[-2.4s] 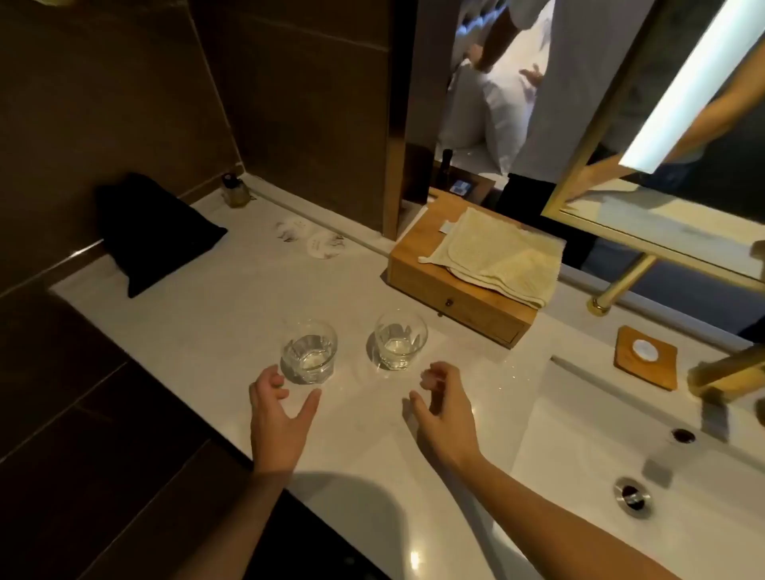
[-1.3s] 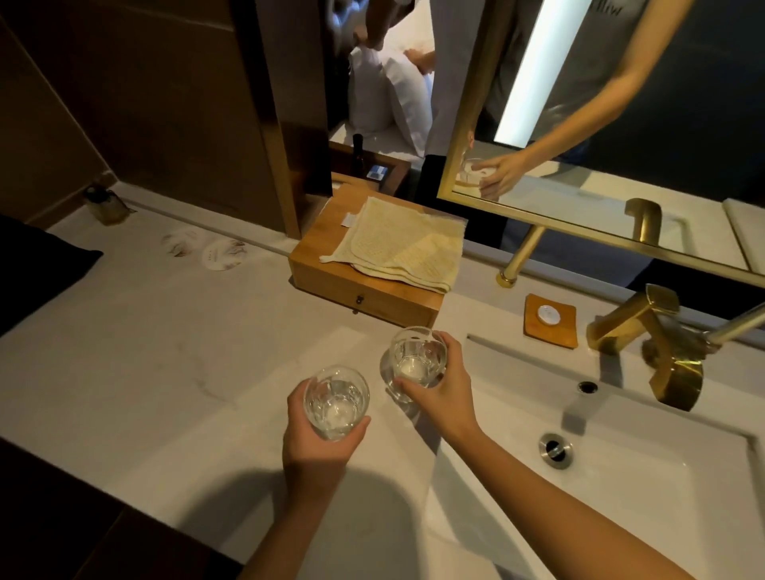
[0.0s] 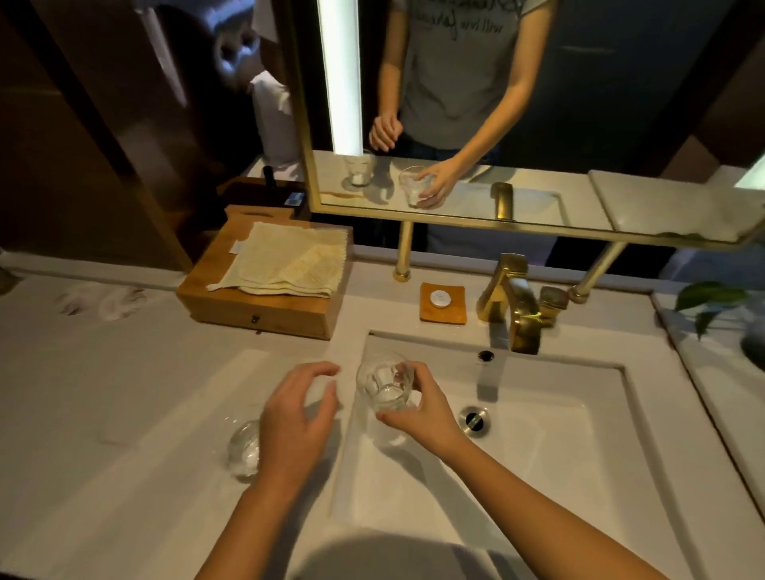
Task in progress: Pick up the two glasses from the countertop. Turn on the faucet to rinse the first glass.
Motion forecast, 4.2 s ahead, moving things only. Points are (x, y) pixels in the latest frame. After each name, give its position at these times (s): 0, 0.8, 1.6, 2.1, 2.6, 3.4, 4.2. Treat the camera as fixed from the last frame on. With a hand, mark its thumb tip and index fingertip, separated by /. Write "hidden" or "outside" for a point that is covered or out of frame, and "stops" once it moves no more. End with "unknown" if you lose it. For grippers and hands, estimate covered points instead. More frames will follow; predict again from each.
clear drinking glass: (387, 383) (512, 412) (504, 378) (505, 379) (503, 384) (498, 389) (509, 388)
left hand: (334, 381)/(339, 368) (510, 404)/(522, 414) (500, 366)/(512, 369) (499, 361)/(514, 371) (494, 358)/(507, 374) (500, 380)/(505, 381) (512, 375)/(520, 379)
right hand: (377, 416)/(394, 371) (574, 307)/(571, 298) (546, 319)/(538, 312) (500, 362)/(502, 353) (505, 364)/(505, 363) (502, 370)/(498, 369) (519, 363)/(484, 380)

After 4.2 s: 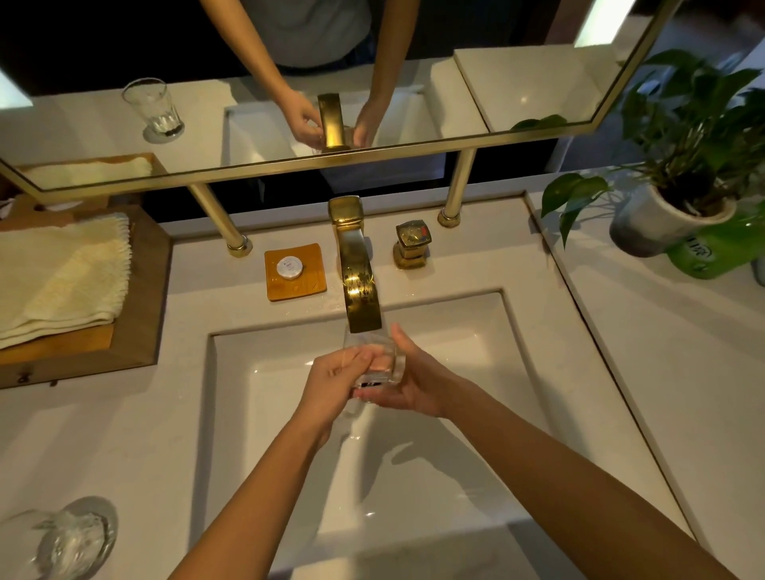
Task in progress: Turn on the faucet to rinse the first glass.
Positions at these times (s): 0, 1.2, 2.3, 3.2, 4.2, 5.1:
left hand: (369, 350)/(382, 350) (361, 342)/(380, 346) (366, 355)/(381, 361) (409, 365)/(379, 332) (396, 364)/(364, 321) (386, 338)/(392, 357)
right hand: (382, 328)/(353, 354) (384, 317)/(374, 339) (370, 336)/(371, 358) (377, 369)/(382, 359) (380, 325)/(349, 350) (375, 348)/(361, 357)

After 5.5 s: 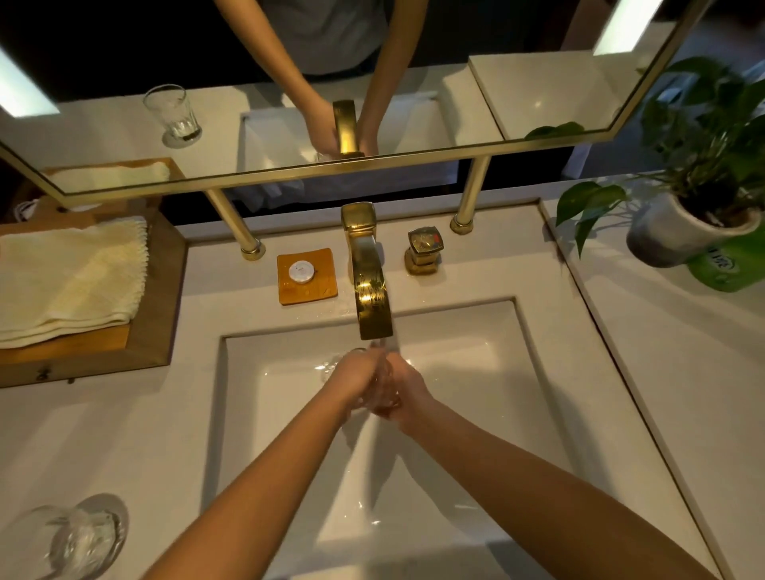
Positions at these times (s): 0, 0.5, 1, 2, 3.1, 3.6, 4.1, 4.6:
clear drinking glass: (368, 383) (364, 387) (371, 393) (388, 361) (428, 348) (416, 354) (416, 367) (434, 412)
left hand: (386, 354)/(392, 381) (384, 348)/(384, 381) (390, 420)/(367, 409) (390, 354)/(400, 362) (399, 371)/(416, 367) (392, 354)/(405, 357) (397, 363)/(410, 366) (423, 401)/(433, 409)
right hand: (380, 364)/(369, 370) (373, 365)/(367, 372) (373, 379)/(355, 387) (389, 332)/(372, 345) (410, 359)/(432, 332) (413, 260)/(403, 225) (410, 249)/(419, 219) (426, 444)/(417, 386)

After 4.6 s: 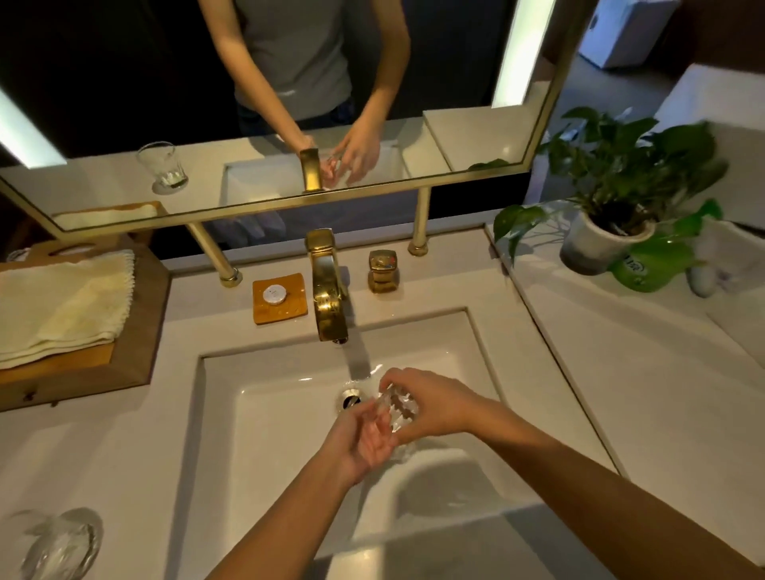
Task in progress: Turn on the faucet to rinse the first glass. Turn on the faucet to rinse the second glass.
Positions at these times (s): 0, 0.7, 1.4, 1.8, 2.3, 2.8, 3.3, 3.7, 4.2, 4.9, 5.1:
clear drinking glass: (394, 410) (479, 283) (483, 248) stops
clear drinking glass: (45, 547) (45, 547) (45, 547) (45, 547) (45, 547) (45, 547) (45, 547) (86, 529) (281, 414) (341, 373) (337, 374)
left hand: (383, 400)/(391, 405) (475, 289)/(484, 285) (484, 257)/(492, 255) (472, 287)/(473, 250) (407, 410)/(386, 360) (246, 470)/(228, 436) (46, 542)/outside (43, 544)/(46, 504) (268, 416)/(283, 412) (347, 358)/(353, 364) (332, 360)/(345, 363)
right hand: (385, 437)/(377, 387) (462, 297)/(481, 272) (479, 262)/(504, 245) (480, 278)/(504, 253) (419, 395)/(421, 351) (286, 479)/(285, 418) outside/(98, 486) outside/(96, 517) (276, 451)/(279, 408) (360, 267)/(368, 245) (366, 272)/(356, 271)

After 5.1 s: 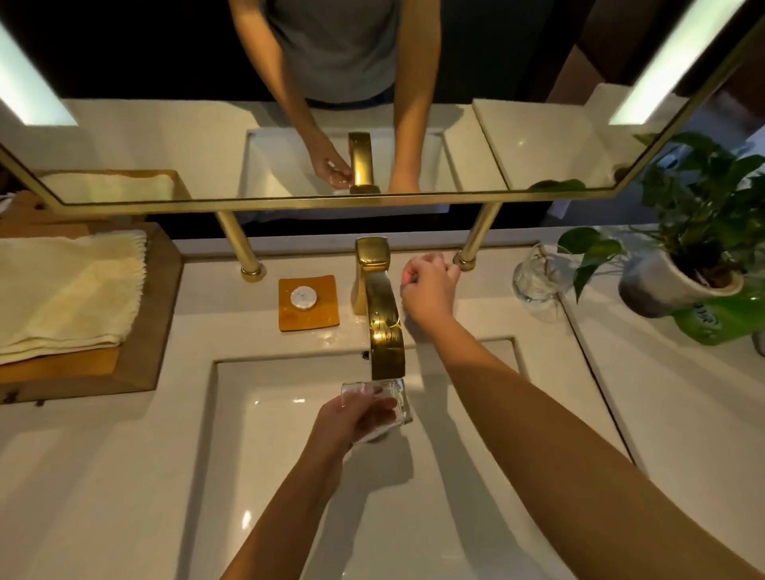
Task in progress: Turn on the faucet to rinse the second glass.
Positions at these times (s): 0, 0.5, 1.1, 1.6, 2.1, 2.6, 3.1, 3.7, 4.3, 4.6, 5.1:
clear drinking glass: (374, 404) (385, 405) (376, 416) (371, 411) (373, 412) (376, 414) (383, 405) (385, 421) (388, 406) (379, 408) (381, 402)
left hand: (373, 390)/(384, 393) (381, 388)/(394, 394) (381, 401)/(391, 411) (349, 389)/(376, 396) (370, 391)/(387, 400) (375, 395)/(391, 413) (403, 406)/(394, 391) (420, 451)/(382, 393) (416, 429)/(382, 379) (402, 424)/(369, 387) (381, 419)/(366, 400)
right hand: (411, 285)/(401, 285) (382, 387)/(386, 385) (379, 382)/(369, 403) (373, 390)/(364, 386) (367, 399)/(364, 382) (373, 394)/(378, 395) (374, 439)/(373, 390) (385, 441)/(378, 401) (389, 384)/(391, 378) (362, 421)/(361, 433) (347, 402)/(353, 418)

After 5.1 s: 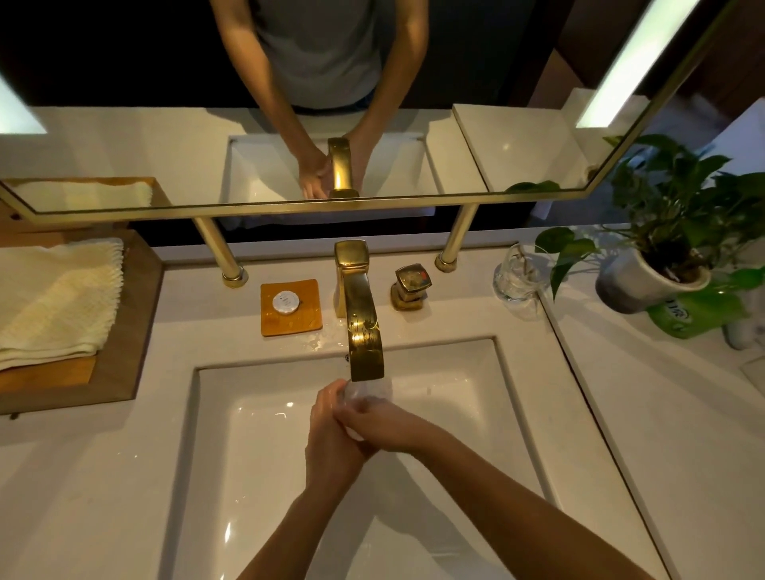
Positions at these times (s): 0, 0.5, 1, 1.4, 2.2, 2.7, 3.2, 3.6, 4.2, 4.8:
clear drinking glass: (365, 404) (366, 402) (361, 417) (375, 421) (355, 408) (361, 406) (346, 405) (364, 405) (363, 394) (381, 410)
left hand: (365, 422)/(350, 403) (368, 417)/(338, 381) (388, 442)/(365, 408) (358, 391)/(382, 396) (377, 424)/(384, 415) (370, 385)/(367, 398) (373, 415)/(379, 404) (360, 386)/(363, 398) (375, 395)/(384, 401) (376, 401)/(387, 400)
right hand: (329, 404)/(336, 421) (333, 419)/(329, 421) (355, 430)/(353, 437) (369, 379)/(356, 399) (366, 391)/(345, 411) (355, 383)/(358, 381) (373, 372)/(350, 397) (355, 380)/(356, 382) (384, 365)/(373, 376) (380, 388)/(373, 391)

